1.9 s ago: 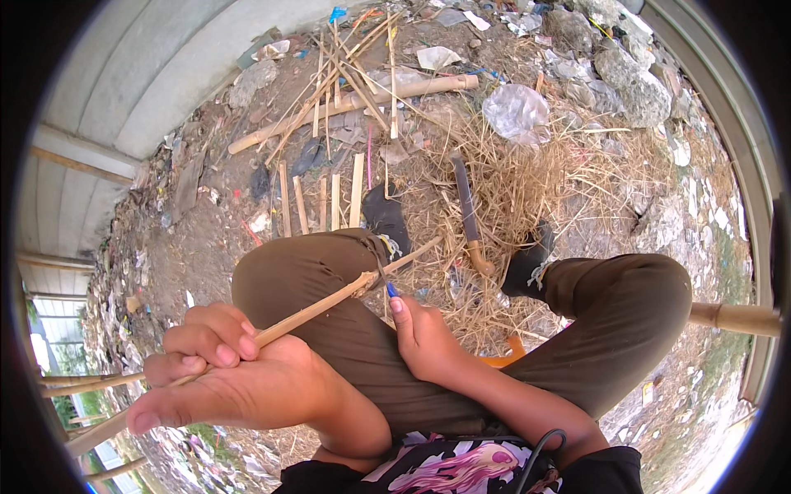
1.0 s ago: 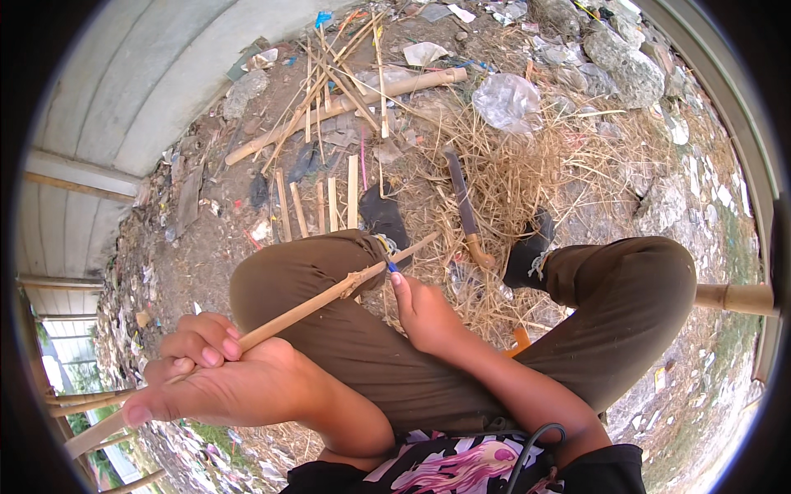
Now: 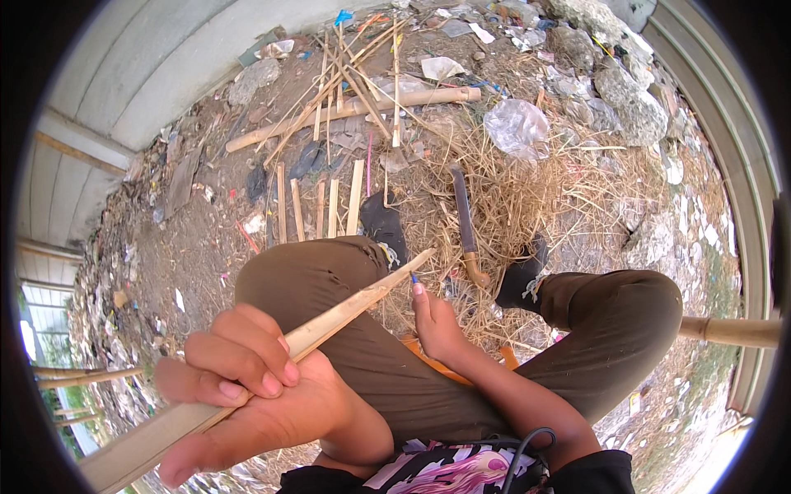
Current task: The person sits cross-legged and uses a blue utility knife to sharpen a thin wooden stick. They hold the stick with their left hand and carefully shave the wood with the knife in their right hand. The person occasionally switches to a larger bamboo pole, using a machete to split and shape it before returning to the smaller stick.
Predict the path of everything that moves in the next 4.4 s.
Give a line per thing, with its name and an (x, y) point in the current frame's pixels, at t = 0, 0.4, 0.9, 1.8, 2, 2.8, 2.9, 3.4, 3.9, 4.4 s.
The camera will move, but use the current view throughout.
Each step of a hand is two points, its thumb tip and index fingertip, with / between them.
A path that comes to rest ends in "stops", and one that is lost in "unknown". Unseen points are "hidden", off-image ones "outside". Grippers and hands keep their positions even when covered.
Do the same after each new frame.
long split bamboo strip: (304, 338) (285, 338) (296, 334) (304, 335) (305, 337) (309, 339) (309, 335) (333, 343) (303, 333) (290, 323)
blue utility knife: (414, 280) (394, 302) (391, 289) (401, 285) (401, 280) (402, 277) (403, 278) (415, 274) (412, 271) (418, 264)
left hand: (165, 475)/(230, 389) (148, 468)/(211, 389) (141, 461)/(209, 377) (147, 468)/(210, 384) (147, 467)/(212, 377) (154, 475)/(212, 379) (148, 467)/(213, 374) outside/(232, 391) (149, 469)/(207, 372) (133, 446)/(190, 361)
right hand: (419, 288)/(417, 313) (400, 314)/(402, 331) (397, 300)/(401, 320) (406, 295)/(408, 313) (404, 293)/(409, 309) (409, 288)/(410, 309) (410, 288)/(412, 309) (419, 280)/(416, 306) (416, 279)/(416, 301) (421, 270)/(418, 291)

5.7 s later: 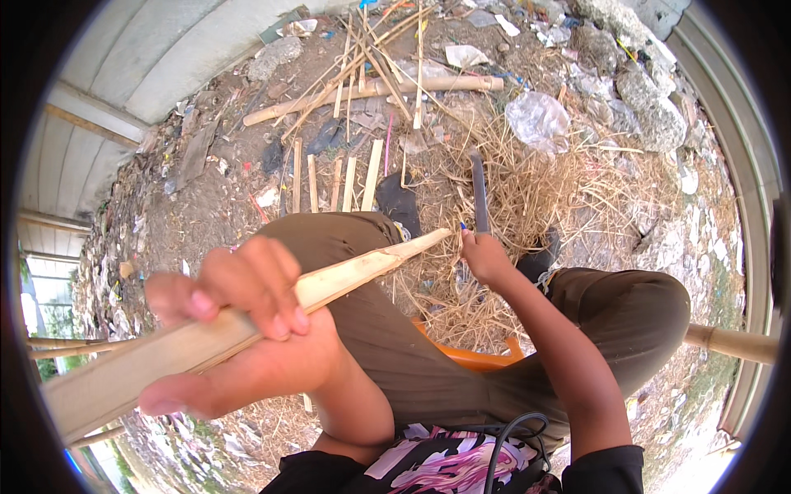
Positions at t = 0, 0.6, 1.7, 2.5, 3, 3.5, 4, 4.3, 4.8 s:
long split bamboo strip: (311, 290) (209, 340) (201, 322) (215, 325) (195, 320) (206, 316) (315, 294) (325, 290) (319, 282)
blue utility knife: (463, 227) (412, 273) (430, 248) (429, 254) (412, 257) (416, 254) (432, 246) (437, 245) (444, 269)
left hand: (139, 414)/(215, 310) (160, 422)/(229, 309) (155, 392)/(248, 280) (151, 399)/(231, 289) (138, 375)/(212, 300) (134, 374)/(216, 302) (142, 398)/(220, 309) (142, 401)/(220, 303) (146, 413)/(216, 321)
right hand: (462, 233)/(469, 255) (421, 284)/(417, 305) (433, 260)/(432, 275) (431, 262)/(423, 281) (416, 271)/(418, 284) (420, 266)/(423, 283) (435, 256)/(432, 272) (442, 252)/(437, 270) (444, 270)/(446, 286)

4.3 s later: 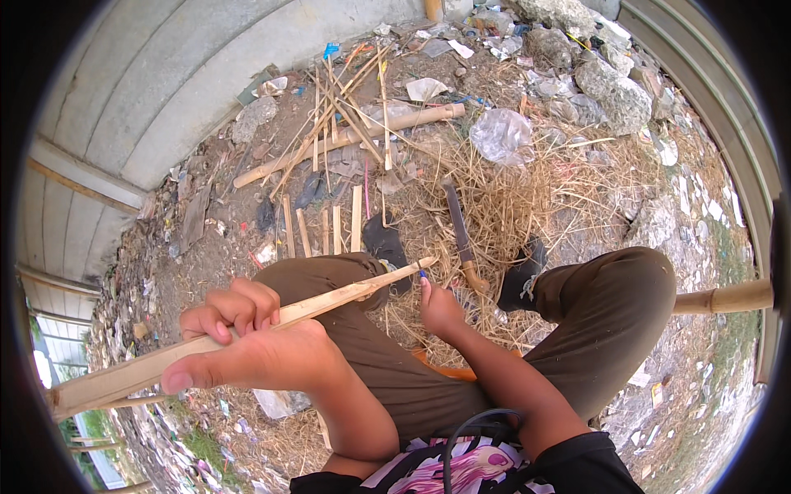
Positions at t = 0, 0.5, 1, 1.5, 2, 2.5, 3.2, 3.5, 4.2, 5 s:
long split bamboo strip: (292, 314) (291, 311) (217, 329) (229, 340) (312, 307) stops
blue utility knife: (423, 274) (438, 296) (392, 282) (385, 281) (398, 278) (391, 280) (373, 289) (376, 287) (383, 285) (399, 277)
left hand: (162, 391)/(220, 329) (164, 400)/(218, 342) (158, 351)/(212, 313) (162, 372)/(219, 322) (163, 381)/(221, 319) (157, 375)/(221, 317) (156, 372)/(219, 316) (156, 367)/(221, 313) (153, 369)/(226, 319) (148, 374)/(220, 325)
right hand: (427, 280)/(427, 297) (438, 297)/(444, 313) (396, 287)/(400, 315) (389, 290)/(395, 313) (402, 284)/(405, 313) (399, 288)/(402, 311) (384, 299)/(393, 322) (388, 295)/(394, 321) (392, 292)/(399, 319) (399, 286)/(405, 315)

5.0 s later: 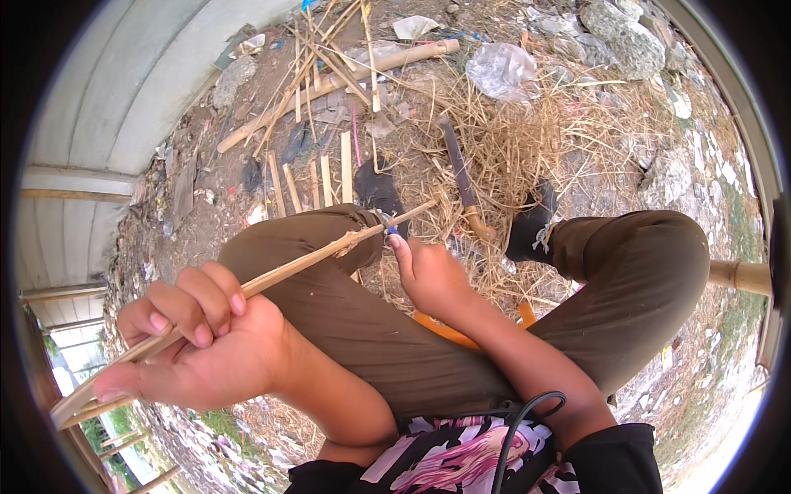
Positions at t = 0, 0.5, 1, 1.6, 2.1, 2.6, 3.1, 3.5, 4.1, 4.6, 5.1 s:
long split bamboo strip: (262, 282) (256, 279) (264, 277) (264, 275) (275, 266) (285, 263) (170, 322) (169, 344) (284, 283) (271, 282) (280, 280)
blue utility knife: (392, 230) (395, 227) (408, 219) (421, 212) (431, 206) (446, 204) (427, 197) (389, 248) (405, 236) (398, 238) (418, 228)
left hand: (103, 394)/(161, 325) (101, 381)/(152, 299) (101, 389)/(162, 311) (108, 389)/(161, 318) (115, 408)/(169, 335) (119, 392)/(168, 324) (117, 366)/(166, 299) (138, 413)/(189, 322) (128, 418)/(189, 338) (117, 398)/(177, 328) (121, 405)/(179, 328)
right hand: (392, 240)/(401, 272) (392, 239)/(408, 260) (413, 224)/(422, 253) (424, 218)/(431, 244) (434, 216)/(440, 239) (444, 211)/(442, 235) (430, 193)/(433, 228) (404, 248)/(413, 270) (406, 240)/(418, 265) (399, 241)/(412, 265) (414, 232)/(423, 255)

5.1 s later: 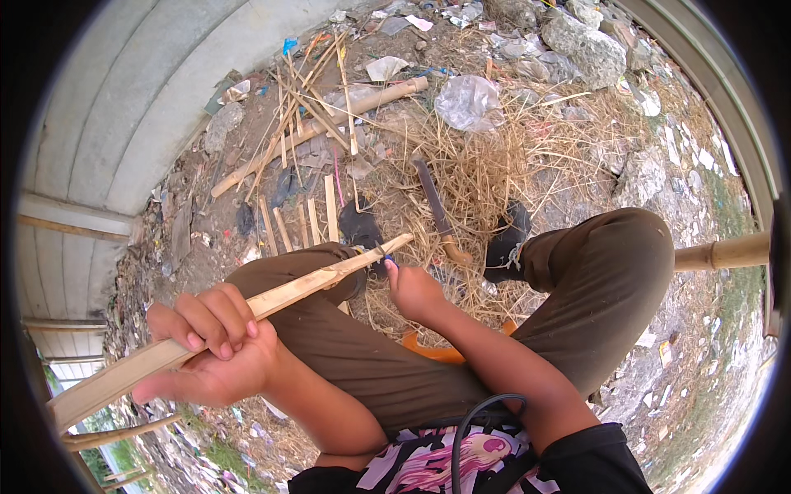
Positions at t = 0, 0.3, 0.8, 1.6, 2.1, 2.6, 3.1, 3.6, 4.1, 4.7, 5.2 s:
long split bamboo strip: (266, 304) (268, 300) (275, 294) (294, 289) (274, 291) (242, 300) (232, 175) (268, 165) (267, 157) (266, 168) (268, 172)
blue utility knife: (388, 259) (394, 255) (403, 253) (415, 246) (427, 261) (431, 320) stops
machete with wooden handle: (436, 209) (436, 209) (436, 209) (436, 209) (436, 209) (436, 210) (446, 224) (483, 92) (420, 233) (481, 107) (401, 161)
left hand: (138, 401)/(189, 341) (140, 407)/(188, 342) (142, 414)/(186, 351) (126, 412)/(187, 349) (129, 391)/(169, 342) (129, 374)/(171, 327) (118, 113)/(157, 131) (156, 70)/(193, 74) (167, 70)/(206, 80) (161, 90)/(197, 97) (160, 83)/(192, 84)
right hand: (390, 264)/(401, 285) (395, 260)/(405, 281) (404, 258)/(411, 271) (413, 250)/(421, 265) (421, 238)/(425, 265) (456, 255)/(468, 243) (456, 240)/(468, 244) (439, 97)/(453, 124) (430, 262)/(433, 266) (417, 166)/(423, 182) (405, 194)/(415, 209)

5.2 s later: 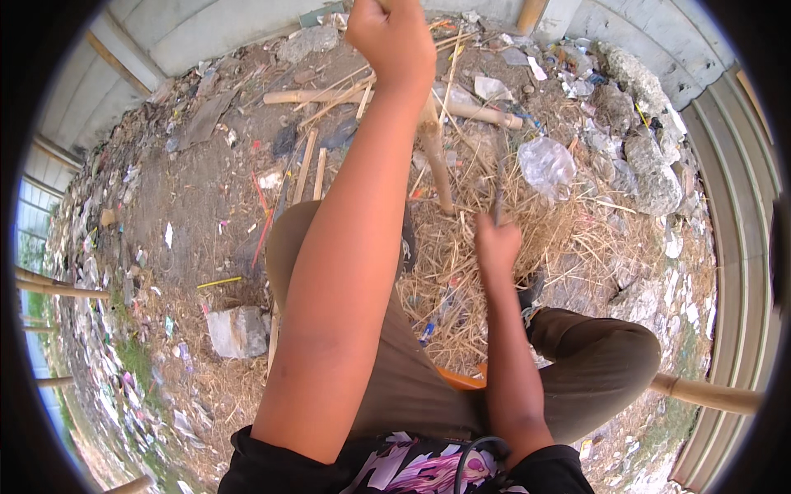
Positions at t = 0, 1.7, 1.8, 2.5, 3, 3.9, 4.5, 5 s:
long split bamboo strip: (430, 126) (427, 129) (430, 130) (453, 85) (439, 93) (522, 142) outside outside
machete with wooden handle: (499, 188) (473, 213) (487, 200) (457, 248) (576, 175) (506, 207) (631, 233) (643, 258)
right hand: (482, 215)/(482, 233) (461, 250)/(460, 261) (468, 237)/(468, 248) (450, 279)/(453, 286) (528, 245)/(533, 266) (469, 294)/(482, 321) (543, 292)/(541, 309) (547, 290)/(539, 311)

